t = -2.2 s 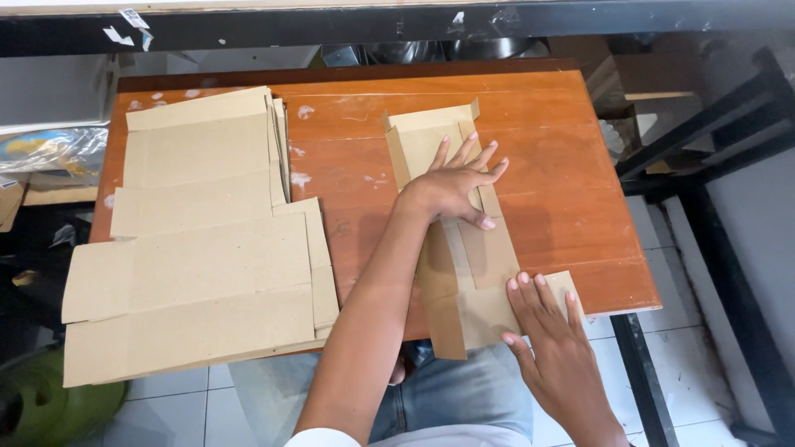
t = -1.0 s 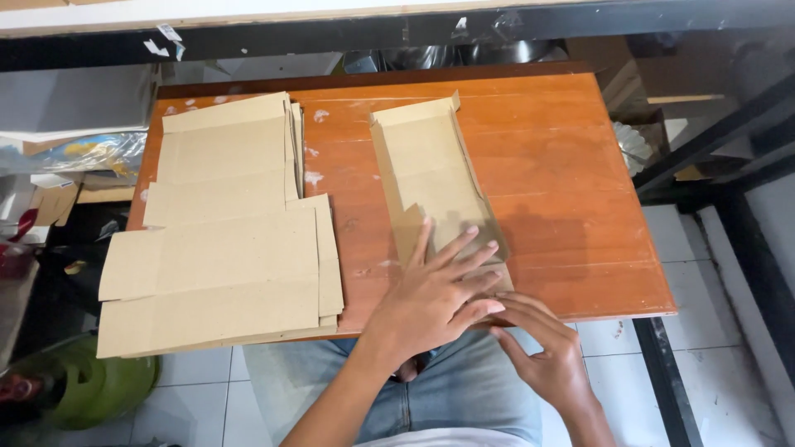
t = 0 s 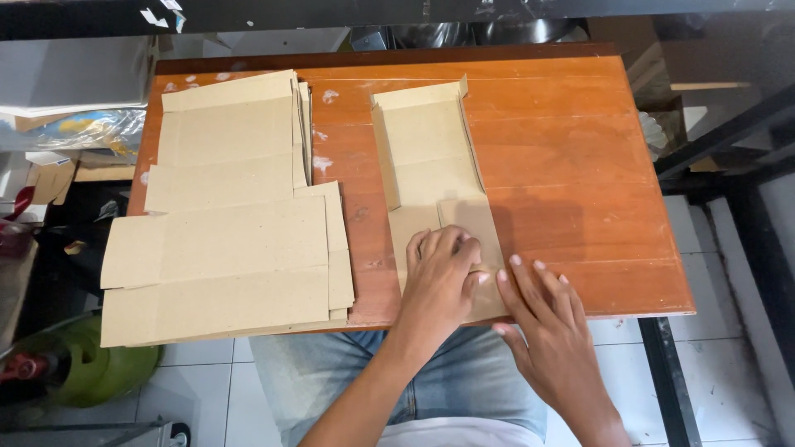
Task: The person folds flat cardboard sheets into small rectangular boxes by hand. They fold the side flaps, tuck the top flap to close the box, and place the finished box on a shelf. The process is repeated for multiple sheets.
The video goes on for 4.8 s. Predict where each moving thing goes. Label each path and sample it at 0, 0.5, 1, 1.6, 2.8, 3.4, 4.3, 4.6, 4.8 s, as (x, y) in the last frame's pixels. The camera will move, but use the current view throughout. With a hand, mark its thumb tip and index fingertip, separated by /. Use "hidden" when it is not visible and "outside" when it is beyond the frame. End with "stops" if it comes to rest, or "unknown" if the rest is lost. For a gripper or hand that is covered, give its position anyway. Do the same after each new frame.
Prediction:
brown cardboard box blank: (437, 209) (433, 209) (424, 208) (440, 194) (477, 217) (487, 228) (488, 245) (486, 253) (485, 252)
left hand: (477, 274)/(475, 267) (469, 264)/(475, 231) (390, 282)/(418, 249) (402, 248)/(385, 202) (432, 199)/(393, 132) (431, 226)/(441, 169) (434, 232)/(432, 202) (444, 240)/(419, 225) (436, 242)/(408, 214)
right hand: (493, 325)/(499, 274) (512, 337)/(517, 323) (460, 311)/(460, 233) (508, 218)/(506, 177) (519, 215)/(547, 155) (506, 221)/(546, 158) (537, 217)/(543, 218) (555, 222)/(564, 249) (547, 211)/(609, 199)

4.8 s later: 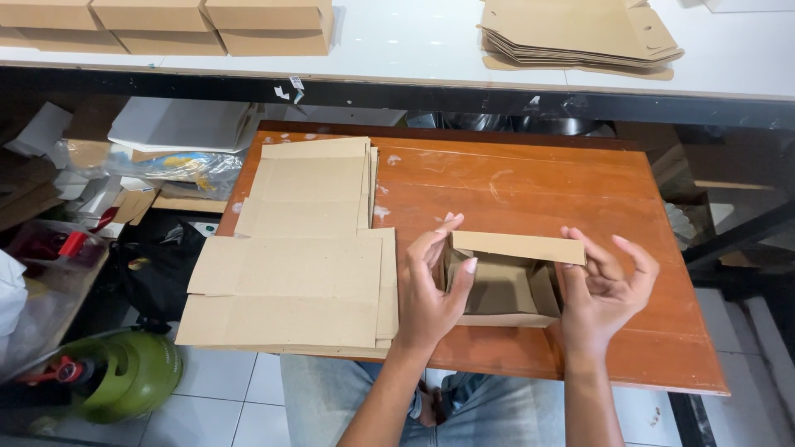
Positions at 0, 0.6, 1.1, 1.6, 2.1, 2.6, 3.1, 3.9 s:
brown cardboard box blank: (509, 276) (512, 274) (507, 260) (509, 271) (509, 270) (505, 280) (509, 282) (502, 280)
left hand: (470, 261)/(450, 235) (449, 250)/(463, 221) (457, 232)/(462, 195) (445, 247)/(473, 216) (437, 240)/(472, 213) (423, 269)/(461, 264) (447, 306)/(474, 288) (435, 307)/(460, 297)
right hand: (563, 251)/(614, 244) (538, 345)/(568, 268) (535, 323)/(546, 274) (541, 311)/(583, 233) (543, 321)/(551, 271) (539, 323)/(543, 247) (537, 327)/(557, 251) (543, 313)/(558, 273)

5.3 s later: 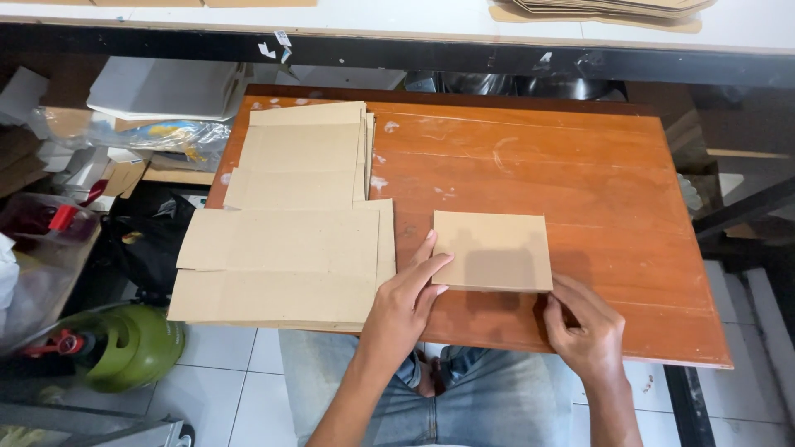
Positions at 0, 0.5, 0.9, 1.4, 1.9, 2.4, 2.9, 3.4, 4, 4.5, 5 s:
brown cardboard box blank: (491, 252) (484, 244) (485, 235) (484, 232) outside outside outside outside outside stops
brown cardboard box blank: (289, 217) (289, 217) (289, 217) (289, 217) (289, 217) (289, 217) (289, 217) (289, 217) (289, 217) (294, 260) (300, 241)
left hand: (441, 284)/(448, 259) (456, 298)/(463, 187) (467, 282)/(448, 174) (457, 259)/(425, 212) (286, 327)/(305, 312) (230, 387)/(241, 370) (239, 408)/(251, 367) (235, 378)/(257, 364) (285, 349)/(291, 311) (259, 341)/(275, 327) (229, 294)/(244, 277)
right hand: (560, 295)/(543, 283) (529, 301)/(532, 183) (506, 296)/(503, 193) (501, 278)/(499, 204) (513, 47)/outside (419, 1)/outside (388, 27)/outside (390, 16)/outside (348, 393)/(334, 314) (330, 350)/(327, 323) (383, 289)/(354, 290)

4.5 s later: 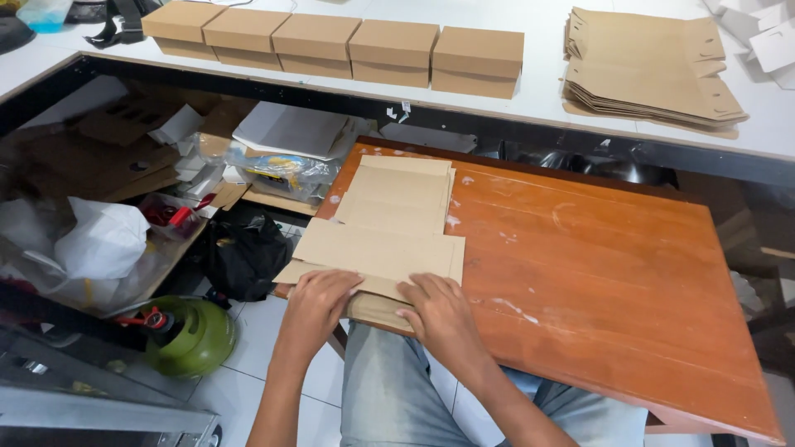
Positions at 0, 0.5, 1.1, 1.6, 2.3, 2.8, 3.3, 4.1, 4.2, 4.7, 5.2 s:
brown cardboard box blank: (385, 236) (406, 210) (566, 275) (572, 275) (575, 258) (575, 271) (562, 258) (567, 254) (572, 257) (570, 265) (561, 268)
left hand: (349, 289)/(362, 282) (350, 236)/(365, 223) (525, 329)/(517, 326) (526, 309)/(541, 292) (539, 365)/(546, 306) (525, 383)/(545, 294) (513, 315)/(514, 315) (559, 300)/(557, 265) (554, 303)/(554, 266) (543, 302)/(535, 267) (571, 300)/(568, 272)
right hand: (399, 310)/(400, 289) (466, 241)/(445, 238) (628, 380)/(610, 367) (599, 346)/(583, 328) (580, 375)/(601, 325) (573, 383)/(599, 341) (601, 339)/(611, 355) (605, 305)/(578, 261) (553, 294)/(553, 258) (600, 313)/(615, 280) (592, 312)/(611, 282)

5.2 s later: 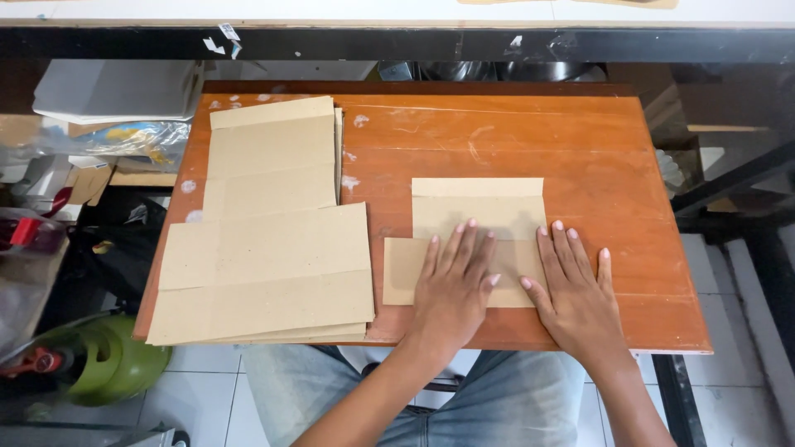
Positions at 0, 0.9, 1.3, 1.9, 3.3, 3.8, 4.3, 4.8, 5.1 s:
brown cardboard box blank: (479, 245) (481, 245) (480, 233) (481, 233) (498, 240) (498, 232) (496, 233) (491, 227) (492, 225)
left hand: (497, 275)/(491, 236) (470, 230)/(471, 201) (460, 183)/(456, 131) (468, 176)/(467, 144) (447, 162)/(445, 149) (461, 165)/(477, 152) (482, 232)/(498, 181) (490, 236)/(500, 169) (495, 220)/(496, 168)
right hand: (522, 277)/(540, 233) (501, 354)/(508, 313) (566, 315)/(577, 258) (469, 193)/(466, 151) (501, 158)/(499, 141) (523, 168)/(533, 170) (529, 229)/(525, 223) (509, 235)/(517, 227) (499, 212)/(488, 179)

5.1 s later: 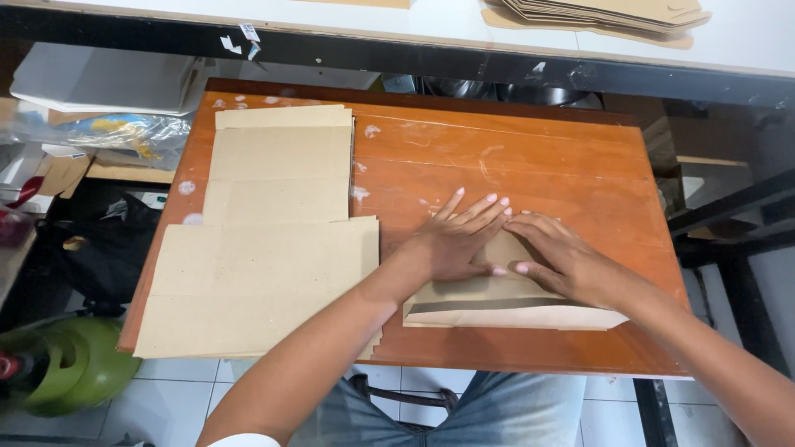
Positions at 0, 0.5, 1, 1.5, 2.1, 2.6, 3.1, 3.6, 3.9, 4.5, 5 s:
brown cardboard box blank: (503, 278) (515, 275) (509, 275) (508, 293) (511, 269) (501, 266) (500, 266) (498, 262) (495, 258) (500, 261) (498, 265)
left hand: (506, 274)/(508, 216) (512, 279)/(512, 221) (478, 269)/(483, 231) (483, 275)/(487, 227) (481, 194)/(483, 145) (475, 223)/(464, 172) (444, 381)/(416, 312) (458, 369)/(466, 328) (471, 377)/(459, 327) (440, 366)/(452, 330) (444, 367)/(448, 330)
right hand: (513, 268)/(501, 229) (543, 276)/(526, 237) (546, 279)/(528, 235) (539, 396)/(506, 341) (511, 410)/(507, 342) (496, 395)/(492, 335) (515, 369)/(504, 334) (494, 375)/(488, 326) (489, 367)/(496, 321) (448, 402)/(456, 336) (454, 384)/(455, 320)

